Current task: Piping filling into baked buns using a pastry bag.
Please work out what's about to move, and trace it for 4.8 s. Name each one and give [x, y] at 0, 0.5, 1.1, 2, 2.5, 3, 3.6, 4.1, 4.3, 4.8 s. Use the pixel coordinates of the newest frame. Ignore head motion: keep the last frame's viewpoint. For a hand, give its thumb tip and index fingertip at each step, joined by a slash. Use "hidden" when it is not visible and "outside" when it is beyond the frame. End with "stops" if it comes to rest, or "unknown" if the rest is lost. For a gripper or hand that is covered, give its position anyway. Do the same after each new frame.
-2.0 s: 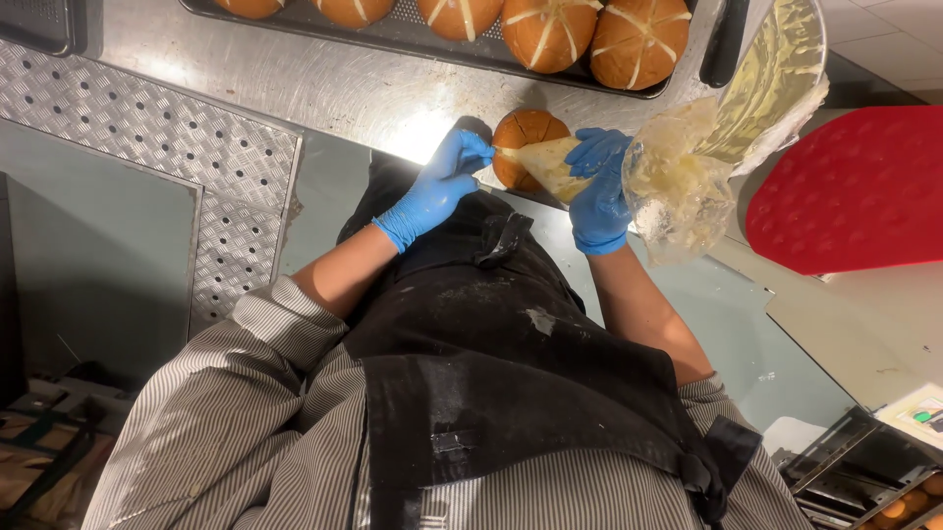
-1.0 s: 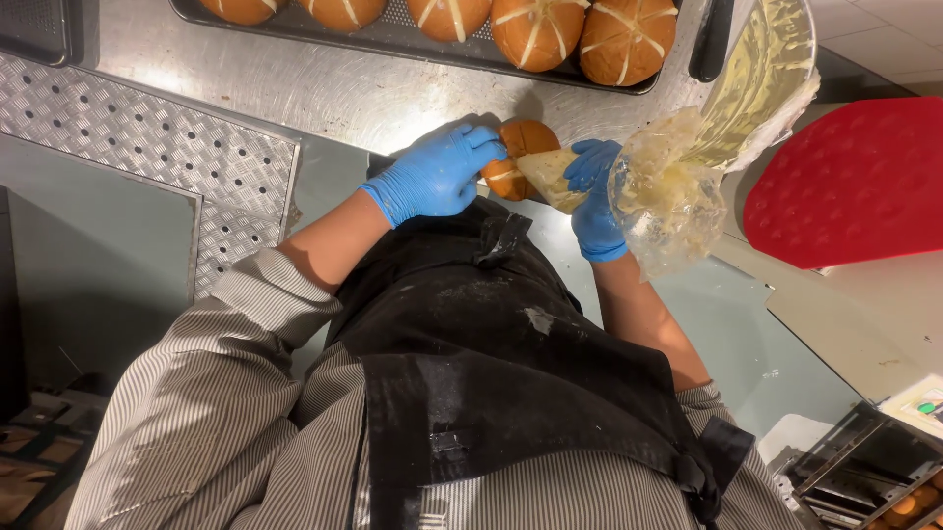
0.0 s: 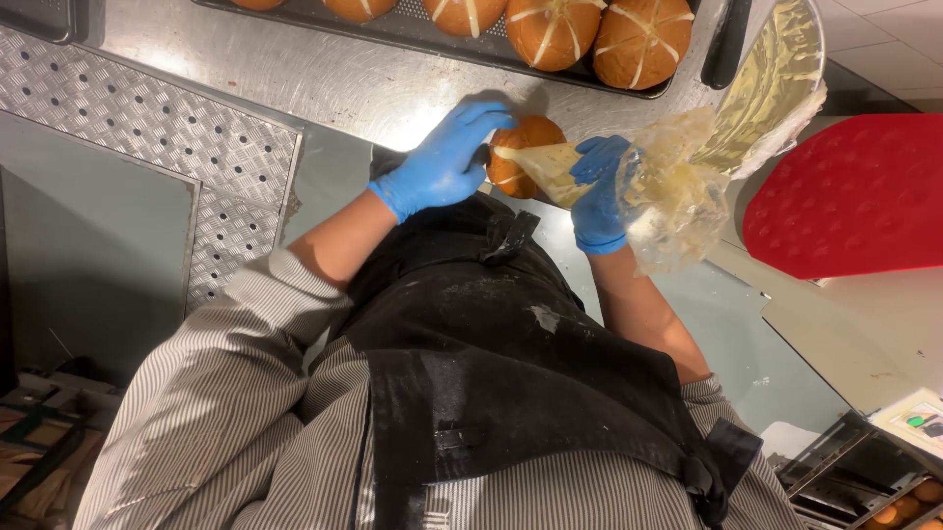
clear piping bag of yellow cream: [607, 174] [701, 161] [621, 150] [599, 171] [715, 161] [696, 159] [599, 115] [618, 121] [649, 123] [670, 136]
round scored golden bun: [526, 156] [504, 151] [498, 145] [502, 150] [502, 150] [507, 124] [508, 119] [513, 119] [516, 125] [521, 132]
left hand: [475, 161]/[513, 124] [452, 168]/[485, 144] [449, 191]/[474, 153] [462, 156]/[495, 117] [470, 157]/[510, 138] [471, 180]/[490, 113] [488, 173]/[486, 106] [476, 142]/[491, 84] [475, 142]/[505, 104] [491, 187]/[504, 128]
right hand: [620, 168]/[598, 171] [799, 149]/[750, 148] [641, 132]/[615, 144] [623, 152]/[597, 161] [789, 161]/[732, 118] [769, 143]/[725, 126] [622, 86]/[593, 113] [635, 93]/[603, 112] [706, 91]/[658, 108] [720, 108]/[688, 109]

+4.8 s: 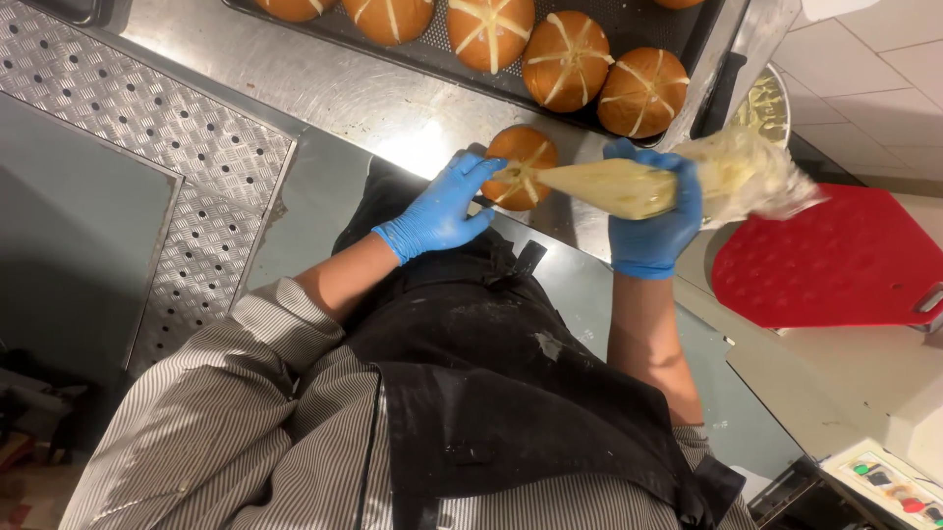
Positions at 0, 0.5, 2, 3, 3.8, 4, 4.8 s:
clear piping bag of yellow cream: [656, 185] [606, 172] [621, 177] [683, 214] [713, 322] [698, 343] [687, 352]
round scored golden bun: [519, 168] [511, 164] [518, 168] [530, 161] outside outside outside
round scored golden bun: [678, 3] [678, 3] [678, 3] [678, 3] [678, 3] [678, 3] outside
left hand: [486, 216]/[503, 163] [489, 212]/[502, 154] [485, 218]/[504, 159] [510, 188]/[505, 163] outside outside outside
right hand: [701, 166]/[673, 163] [616, 149]/[585, 166] [640, 159]/[606, 175] [756, 231]/[723, 197] [775, 353]/[746, 326] [760, 378]/[732, 351] [748, 391]/[724, 359]

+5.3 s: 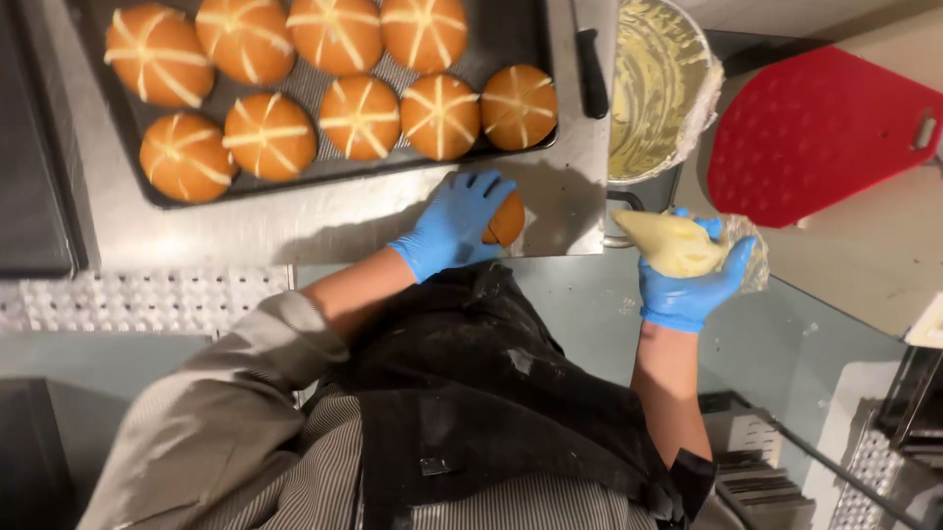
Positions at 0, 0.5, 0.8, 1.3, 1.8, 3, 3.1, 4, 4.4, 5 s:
clear piping bag of yellow cream: [684, 246] [623, 207] [595, 204] [565, 192] [539, 191] [559, 184] [546, 185] [550, 179] [578, 169] [533, 182]
round scored golden bun: [494, 215] [492, 199] [488, 200] [487, 198] stops
left hand: [501, 248]/[507, 182] [478, 262]/[478, 214] [482, 257]/[474, 205] [484, 272]/[476, 217] [457, 248]/[452, 219] [457, 249]/[453, 189] [459, 250]/[456, 189] [435, 210]/[456, 178] [437, 239]/[451, 185] [457, 244]/[453, 191]
right hand: [753, 243]/[715, 232] [690, 180]/[647, 183] [650, 174]/[614, 181] [575, 170]/[549, 179] [545, 170]/[528, 191] [574, 157]/[553, 180] [552, 163]/[539, 187] [564, 145]/[547, 168] [620, 138]/[593, 145] [531, 160]/[518, 187]

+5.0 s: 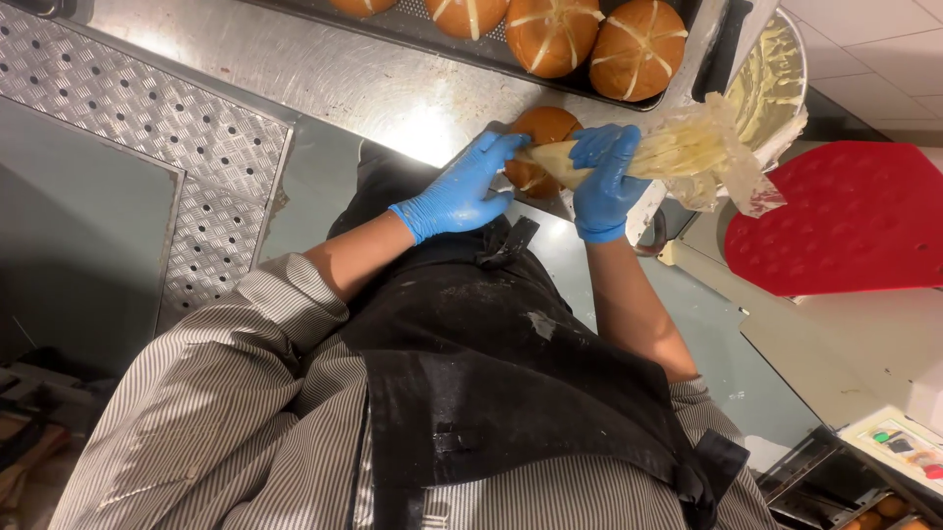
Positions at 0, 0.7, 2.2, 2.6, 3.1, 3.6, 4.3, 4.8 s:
clear piping bag of yellow cream: [622, 158] [647, 162] [605, 161] [673, 171] [663, 168] [609, 152] [680, 167] [663, 176]
left hand: [507, 195]/[525, 137] [512, 145]/[548, 116] [472, 182]/[504, 148] [500, 151]/[536, 137] [492, 191]/[516, 131] [495, 192]/[513, 142] [478, 156]/[513, 132] [489, 203]/[509, 145]
right hand: [633, 133]/[600, 156] [676, 131]/[650, 138] [607, 138]/[578, 160] [754, 143]/[710, 163] [706, 145]/[680, 151] [606, 124]/[579, 148] [758, 144]/[712, 159] [732, 154]/[699, 150]

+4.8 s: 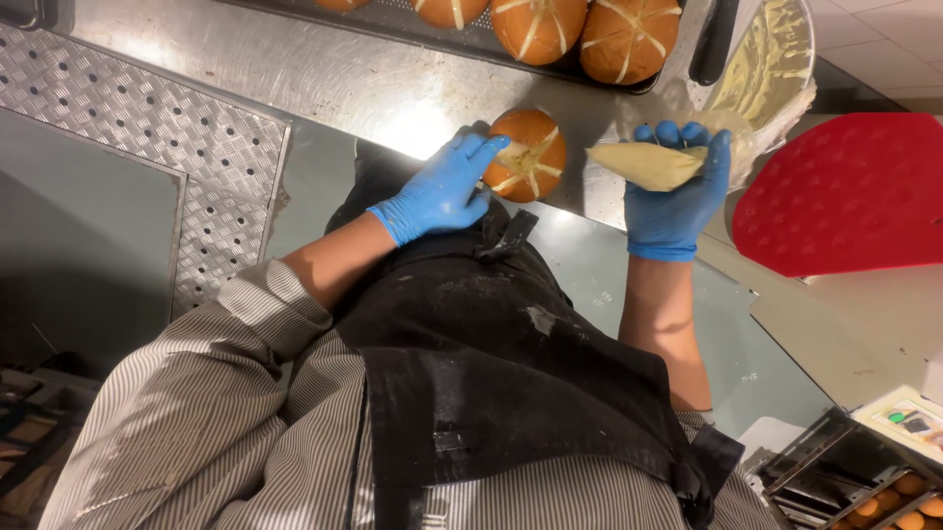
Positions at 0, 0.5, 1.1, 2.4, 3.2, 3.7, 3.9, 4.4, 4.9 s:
clear piping bag of yellow cream: [660, 163] [607, 157] [601, 146] [728, 304] [707, 343] [784, 282] [799, 290] [802, 293] [811, 259]
round scored golden bun: [523, 155] [526, 149] [526, 147] outside outside outside outside outside hidden
round scored golden bun: hidden hidden hidden outside outside outside outside [598, 180] [623, 163]
left hand: [482, 196]/[501, 135] [480, 203]/[503, 160] [478, 178]/[486, 135] outside outside outside outside [560, 221]/[614, 162] [576, 214]/[597, 168]
right hand: [732, 138]/[698, 135] [601, 140]/[577, 162] [585, 122]/[565, 146] [802, 316]/[769, 323] [770, 364]/[735, 370] [867, 326]/[821, 302] [886, 330]/[837, 313] [887, 313]/[850, 283] [893, 268]/[849, 250]

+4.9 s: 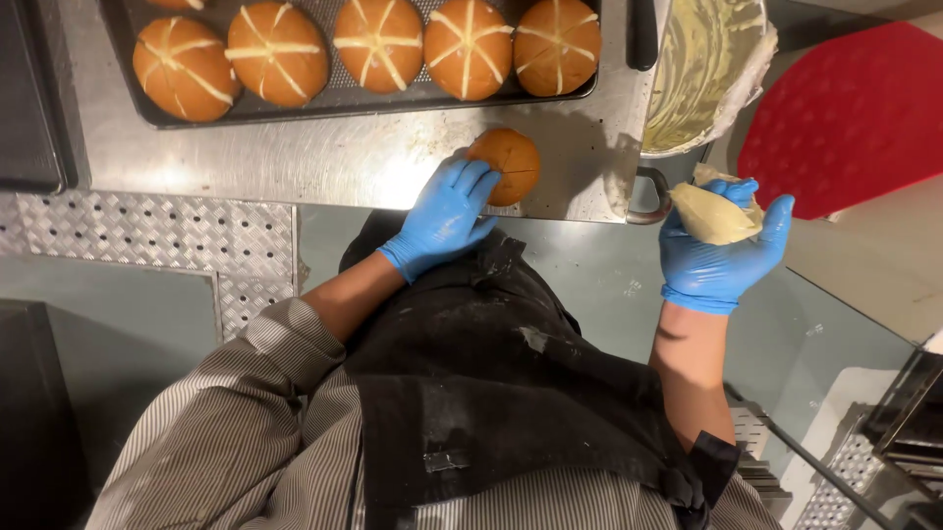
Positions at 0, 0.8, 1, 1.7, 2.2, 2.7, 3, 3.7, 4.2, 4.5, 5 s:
clear piping bag of yellow cream: [716, 212] [573, 161] [559, 147] [552, 144] [593, 145] [575, 157] [554, 161] [541, 150] [627, 153] [583, 154] [523, 132]
round scored golden bun: [502, 166] [496, 167] [491, 164] [495, 162] [494, 170] [496, 174] [497, 174] [490, 172] [481, 174] [490, 161] [485, 160]
left hand: [492, 222]/[495, 175] [487, 235]/[486, 186] [481, 229]/[477, 180] [460, 200]/[454, 166] [459, 209]/[470, 168] [461, 220]/[471, 174] [463, 225]/[469, 185] [452, 195]/[467, 150] [437, 201]/[459, 162] [471, 219]/[466, 157] [472, 222]/[466, 172]
right hand: [794, 203]/[747, 195] [563, 141]/[547, 145] [536, 134]/[523, 138] [541, 122]/[531, 144] [658, 96]/[620, 112] [581, 130]/[560, 158] [539, 148]/[527, 171] [516, 136]/[511, 157] [701, 125]/[657, 142] [625, 113]/[594, 142] [501, 121]/[499, 136]

